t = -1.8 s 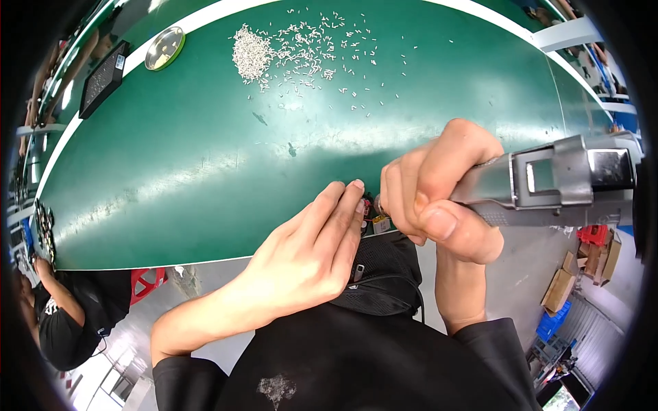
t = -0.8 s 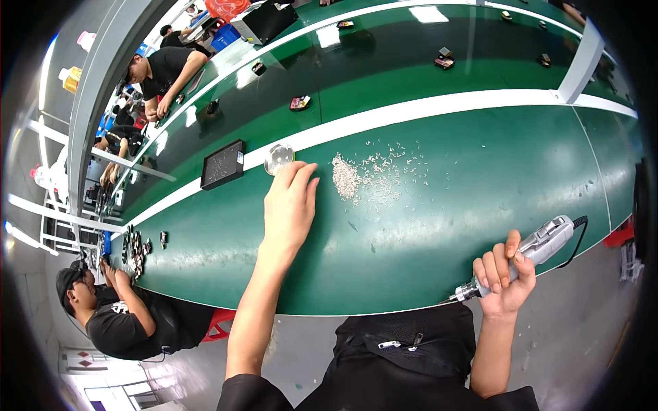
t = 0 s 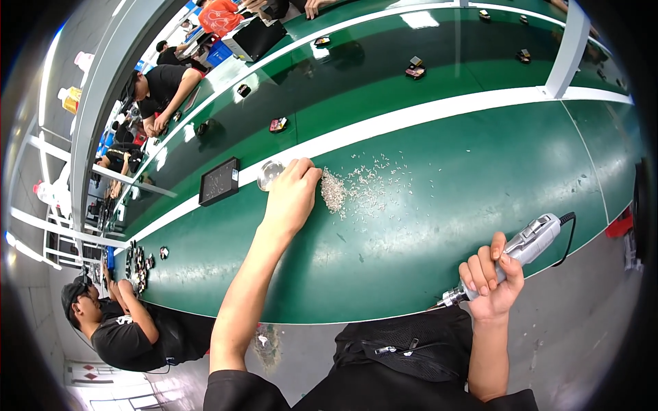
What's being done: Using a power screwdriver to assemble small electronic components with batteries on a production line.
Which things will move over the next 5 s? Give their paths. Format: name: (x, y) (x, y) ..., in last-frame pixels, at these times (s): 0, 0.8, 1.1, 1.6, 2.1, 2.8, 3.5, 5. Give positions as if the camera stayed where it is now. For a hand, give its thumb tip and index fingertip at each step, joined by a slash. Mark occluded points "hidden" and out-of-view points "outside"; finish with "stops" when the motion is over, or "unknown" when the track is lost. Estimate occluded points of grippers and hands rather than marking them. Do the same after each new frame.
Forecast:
silver power screwdriver: (509, 257) (508, 259) (507, 259) (502, 264) (503, 262) (486, 281) (477, 297) (480, 271)
left hand: (318, 179)/(318, 173) (309, 181)/(308, 180) (312, 209)/(313, 209) (322, 231)/(320, 225) (331, 227)/(332, 222) (366, 302)/(369, 307) (382, 310)/(391, 321) (226, 195)/(224, 189)
right hand: (505, 255)/(499, 256) (505, 256)/(499, 257) (506, 255)/(500, 257) (510, 252)/(506, 254) (513, 252)/(508, 254) (509, 266)/(500, 267) (510, 282)/(501, 276) (487, 257)/(482, 259)

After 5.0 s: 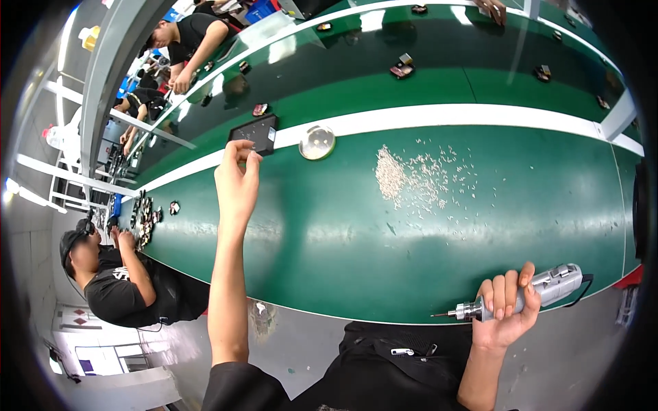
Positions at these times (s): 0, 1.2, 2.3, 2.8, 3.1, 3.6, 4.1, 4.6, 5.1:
silver power screwdriver: (522, 294) (529, 286) (497, 326) (529, 300) (521, 293) (514, 296) (526, 297) (569, 294) (558, 289)
small black electronic component with battery: (261, 109) (415, 282) (447, 304) (444, 305) (444, 304) (443, 304) (441, 309) (262, 252) (207, 234)
tiny silver screw: (433, 315) (436, 320) hidden (451, 302) hidden hidden hidden hidden hidden
left hand: (254, 154)/(252, 147) (384, 282)/(421, 257) (418, 313)/(435, 293) (414, 319)/(434, 298) (414, 319)/(434, 297) (416, 318)/(432, 297) (415, 319)/(433, 298) (271, 257)/(262, 236) (425, 245)/(435, 231)
right hand: (532, 281)/(527, 282) (526, 284)/(519, 283) (464, 331)/(461, 325) (545, 290)/(528, 280) (536, 281)/(520, 274) (510, 293)/(503, 288) (465, 313)/(475, 303) (572, 307)/(566, 303) (565, 278)/(558, 279)

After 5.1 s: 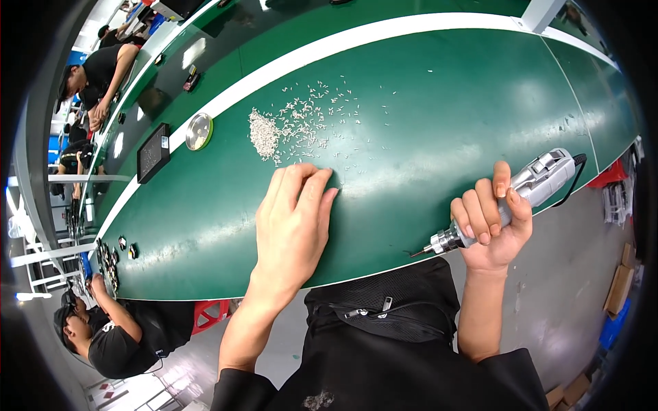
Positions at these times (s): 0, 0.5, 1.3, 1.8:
silver power screwdriver: (509, 203) (511, 201) (479, 249) (468, 252)
left hand: (327, 194)/(327, 177) (321, 177)/(323, 172) (340, 267)/(348, 265) (342, 276)/(355, 284)
right hand: (513, 188)/(504, 192) (513, 192)/(504, 195) (525, 221)/(507, 223) (521, 220)/(499, 222)

